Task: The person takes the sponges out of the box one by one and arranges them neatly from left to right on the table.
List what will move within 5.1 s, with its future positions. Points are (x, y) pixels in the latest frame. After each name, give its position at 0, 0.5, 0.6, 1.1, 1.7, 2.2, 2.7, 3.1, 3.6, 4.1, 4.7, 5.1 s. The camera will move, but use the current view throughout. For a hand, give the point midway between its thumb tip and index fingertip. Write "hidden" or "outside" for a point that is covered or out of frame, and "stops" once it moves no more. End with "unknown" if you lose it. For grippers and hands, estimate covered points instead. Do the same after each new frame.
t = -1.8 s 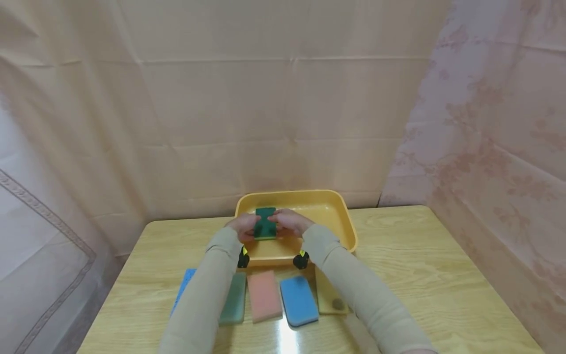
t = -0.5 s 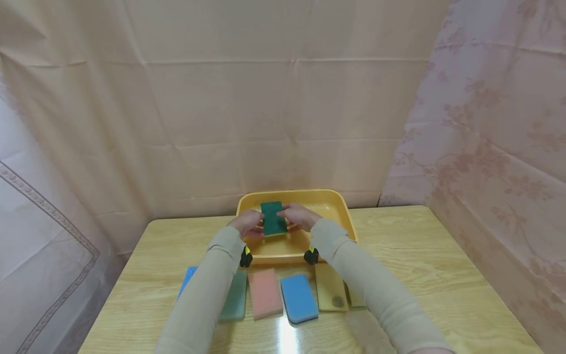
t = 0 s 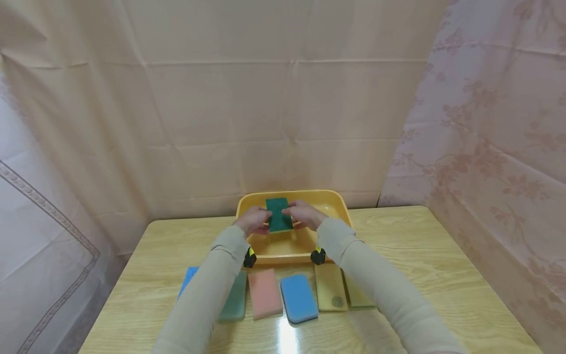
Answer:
dark green scouring sponge: (279, 215) (284, 214) (286, 215) (295, 215) (306, 215) (316, 216) (327, 217) (336, 220) (348, 227) (358, 234) (370, 241) (378, 248)
left hand: (272, 213) (275, 212) (278, 212) (287, 215) (297, 212) (307, 213) (316, 215) (324, 219) (335, 226) (343, 233) (356, 241) (365, 248)
right hand: (285, 209) (289, 209) (291, 209) (303, 209) (315, 207) (326, 209) (336, 209) (345, 211) (356, 217) (366, 222) (377, 230) (385, 238)

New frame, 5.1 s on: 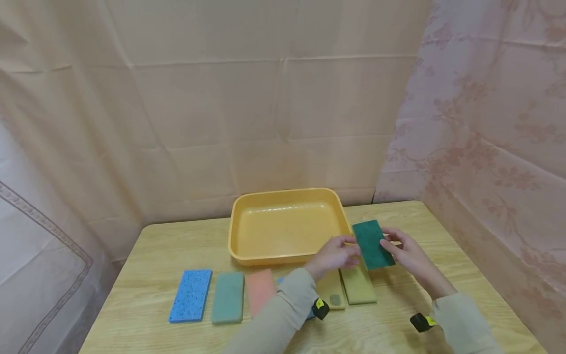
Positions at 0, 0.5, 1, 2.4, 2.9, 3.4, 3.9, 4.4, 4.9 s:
dark green scouring sponge: (373, 245) (383, 256) (388, 262) (383, 269) stops
left hand: (360, 245) (370, 256) (376, 260) (371, 266) stops
right hand: (380, 234) (389, 244) (395, 250) (390, 259) (389, 260) stops

